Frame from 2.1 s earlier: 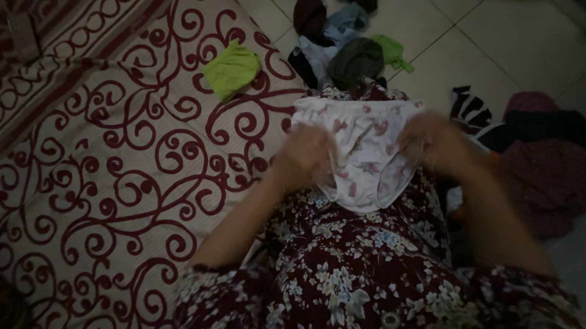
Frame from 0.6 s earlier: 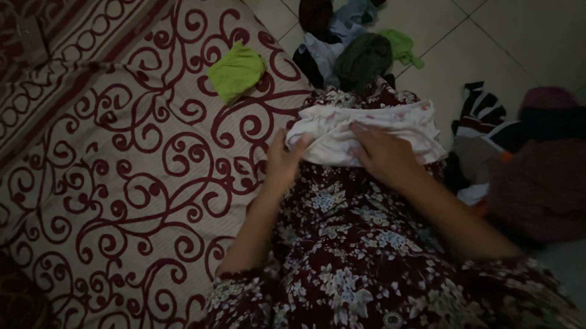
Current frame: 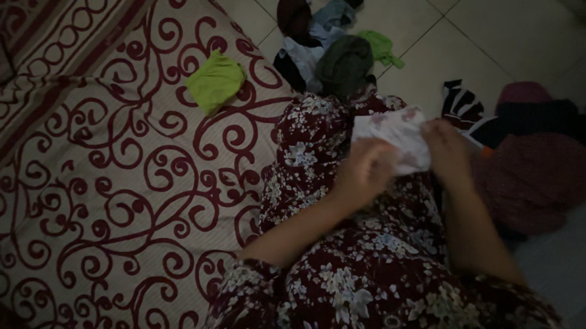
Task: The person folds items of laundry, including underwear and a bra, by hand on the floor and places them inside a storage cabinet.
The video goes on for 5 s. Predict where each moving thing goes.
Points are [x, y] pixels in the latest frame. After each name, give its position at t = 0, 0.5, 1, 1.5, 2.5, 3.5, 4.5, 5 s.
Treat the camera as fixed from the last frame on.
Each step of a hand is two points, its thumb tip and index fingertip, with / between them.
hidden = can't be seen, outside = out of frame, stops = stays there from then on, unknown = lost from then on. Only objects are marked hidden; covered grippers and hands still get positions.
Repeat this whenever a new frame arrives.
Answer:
white underwear with pink print: [392, 139] [368, 130] [192, 74] [196, 85] [189, 77] stops
green briefs with orange label: [344, 64] [344, 64] [344, 64] [344, 64] [331, 60] [309, 14] [314, 40] [333, 102]
left hand: [399, 169]/[393, 152] [350, 134]/[344, 123] [192, 96]/[188, 91] [196, 111]/[189, 110] [297, 27]/[284, 13] outside outside/[218, 27] [246, 77]/[224, 98]
right hand: [427, 128]/[425, 130] [396, 101]/[405, 101] [213, 55]/[220, 46] [210, 70]/[214, 63] [328, 80]/[327, 74] [321, 2]/outside outside [423, 53]/[440, 71]

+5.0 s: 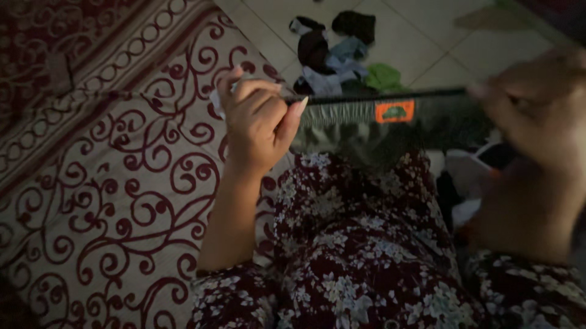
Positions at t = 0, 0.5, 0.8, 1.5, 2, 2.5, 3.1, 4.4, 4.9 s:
green briefs with orange label: [385, 130] [370, 156] [366, 160] [369, 159] [366, 155] [389, 140] [415, 157] [234, 116] [237, 110]
left hand: [305, 101]/[278, 121] [331, 110]/[317, 114] [331, 212]/[343, 193] [334, 162]/[325, 164] [324, 160]/[301, 152] [391, 173]/[383, 159] [398, 170]/[401, 141] [215, 116]/[216, 118] [239, 110]/[220, 100]
right hand: [476, 88]/[493, 105] [408, 109]/[414, 105] [407, 203]/[391, 192] [422, 161]/[422, 165] [395, 162]/[391, 154] [421, 148]/[406, 151] [447, 150]/[448, 144] [236, 97]/[242, 89] [242, 98]/[246, 95]

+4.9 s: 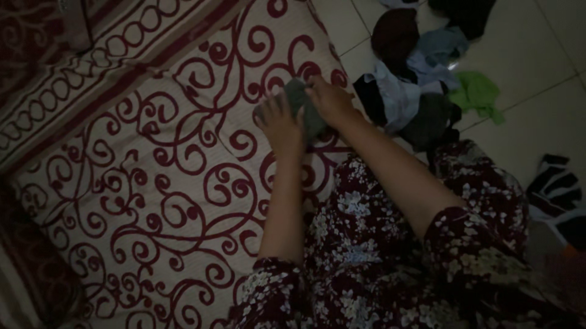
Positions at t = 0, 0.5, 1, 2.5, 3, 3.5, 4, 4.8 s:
green briefs with orange label: [300, 110] [312, 101] [302, 122] stops
light blue underwear with lettering: [396, 98] [403, 93] [408, 86] [478, 268] [473, 284] [448, 234] [447, 224] [450, 241]
left hand: [302, 106]/[280, 88] [308, 99]/[285, 82] [355, 111]/[358, 116] [392, 225]/[383, 209] [362, 253]/[352, 239] [405, 257]/[422, 245] [399, 232]/[402, 225] [413, 220]/[394, 208]
right hand: [308, 88]/[311, 82] [408, 86]/[422, 72] [411, 83]/[408, 76] [531, 261]/[532, 241] outside [489, 271]/[484, 254] [468, 258]/[464, 244] [501, 245]/[504, 241]

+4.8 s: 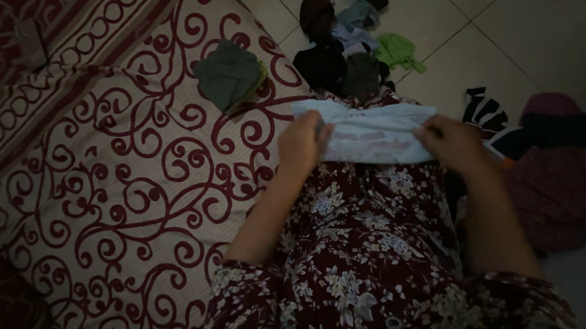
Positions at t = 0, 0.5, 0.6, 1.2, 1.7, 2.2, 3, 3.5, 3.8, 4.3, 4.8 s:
light blue underwear with lettering: [368, 133] [369, 130] [378, 128] [406, 133] [365, 102] [213, 75] [202, 69] [215, 67] [208, 80] stops
green briefs with red label: [362, 75] [362, 75] [362, 75] [362, 75] [362, 75] [362, 75] [362, 75] [362, 75] [362, 75] [349, 84] [330, 50]
left hand: [332, 124]/[318, 123] [313, 123]/[308, 122] [338, 127]/[336, 120] [384, 128]/[368, 108] [335, 100]/[327, 96] [202, 93]/[203, 92] [224, 91]/[202, 77] [228, 89]/[206, 72] [249, 67]/[229, 51] [310, 62]/[301, 47] [330, 68]/[326, 46]
right hand: [417, 133]/[422, 133] [364, 156]/[363, 131] [377, 142]/[374, 127] [447, 119]/[454, 117] [405, 76]/[415, 77] [241, 47]/[252, 43] [224, 87]/[214, 65] [233, 84]/[222, 62] [292, 51]/[293, 41] [348, 79]/[352, 80] [339, 40]/[336, 42]

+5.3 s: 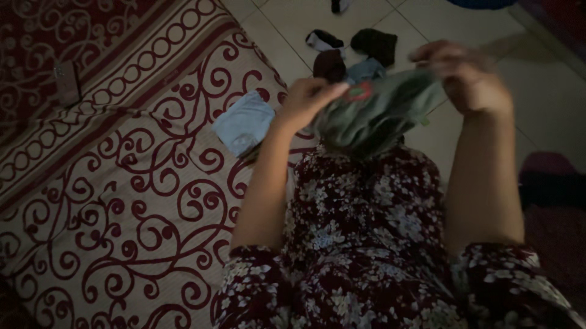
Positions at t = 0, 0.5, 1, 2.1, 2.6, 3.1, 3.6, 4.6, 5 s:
green briefs with red label: [375, 111] [365, 128] [399, 132] [380, 196] [377, 200] [379, 194] [378, 195] [378, 195] [399, 191]
left hand: [340, 90]/[321, 109] [311, 97]/[314, 108] [373, 173]/[367, 169] [341, 152]/[327, 155] [337, 244]/[350, 219] [336, 193]/[327, 193] [337, 216]/[334, 209] [326, 180]/[315, 181] [413, 220]/[409, 203]
right hand: [440, 71]/[430, 79] [426, 75]/[427, 81] [440, 75]/[441, 70] [435, 160]/[438, 154] [415, 242]/[398, 226] [406, 242]/[403, 215] [409, 239]/[407, 230] [375, 220]/[368, 198] [448, 187]/[425, 187]

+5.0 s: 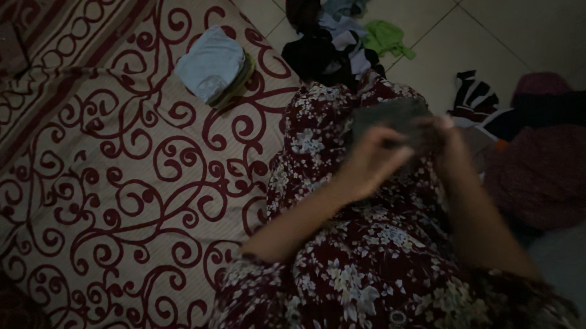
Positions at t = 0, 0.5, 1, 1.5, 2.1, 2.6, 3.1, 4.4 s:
green briefs with red label: [389, 126] [394, 139] [257, 84] [202, 72] [207, 65] [195, 67] stops
black garment: [309, 58] [309, 58] [309, 58] [309, 58] [309, 58] [295, 61] [370, 25] [380, 2]
pale lavender garment: [345, 37] [345, 37] [345, 37] [345, 37] [345, 37] [345, 37] [345, 37] [356, 22]
left hand: [405, 154]/[400, 138] [379, 136]/[366, 123] [251, 79]/[245, 75] [193, 81]/[178, 80] [193, 77]/[175, 73] [263, 53]/[257, 40] [268, 52]/[261, 37] [278, 51]/[272, 43]
right hand: [440, 119]/[416, 122] [419, 118]/[427, 112] [290, 59]/[296, 57] [219, 59]/[221, 53] [221, 61]/[229, 60] [304, 80]/[306, 56] [391, 16]/[395, 9] [345, 28]/[343, 32]

